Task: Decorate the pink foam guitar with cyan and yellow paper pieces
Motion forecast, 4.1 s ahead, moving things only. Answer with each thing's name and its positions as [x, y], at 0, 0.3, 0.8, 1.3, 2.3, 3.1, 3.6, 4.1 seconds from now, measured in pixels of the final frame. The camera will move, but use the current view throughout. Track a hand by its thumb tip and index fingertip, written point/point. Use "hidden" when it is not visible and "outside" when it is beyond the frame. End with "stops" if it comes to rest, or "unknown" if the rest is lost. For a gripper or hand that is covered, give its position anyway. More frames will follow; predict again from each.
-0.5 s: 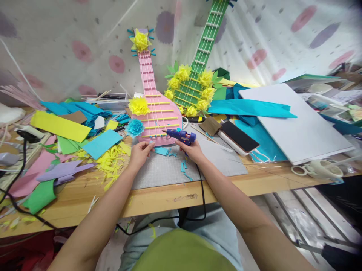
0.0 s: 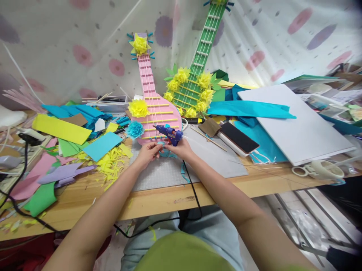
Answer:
dark blue hot glue gun: [170, 134] [171, 132] [179, 135] [175, 141] [177, 139] [202, 130] [200, 135] [200, 135]
small cyan paper piece: hidden [163, 145] [154, 145] [154, 145] [154, 145] [151, 143] stops
left hand: [164, 144]/[161, 149] [167, 143]/[163, 149] [158, 145]/[155, 149] [156, 144]/[154, 149] [157, 146]/[155, 150] [152, 144]/[151, 147] [152, 144]/[149, 148] [150, 143]/[143, 146]
right hand: [163, 145]/[165, 139] [167, 141]/[168, 136] [172, 142]/[174, 143] [171, 148]/[170, 143] [172, 147]/[171, 143] [196, 133]/[201, 135] [203, 129]/[211, 121] [208, 109]/[213, 103]

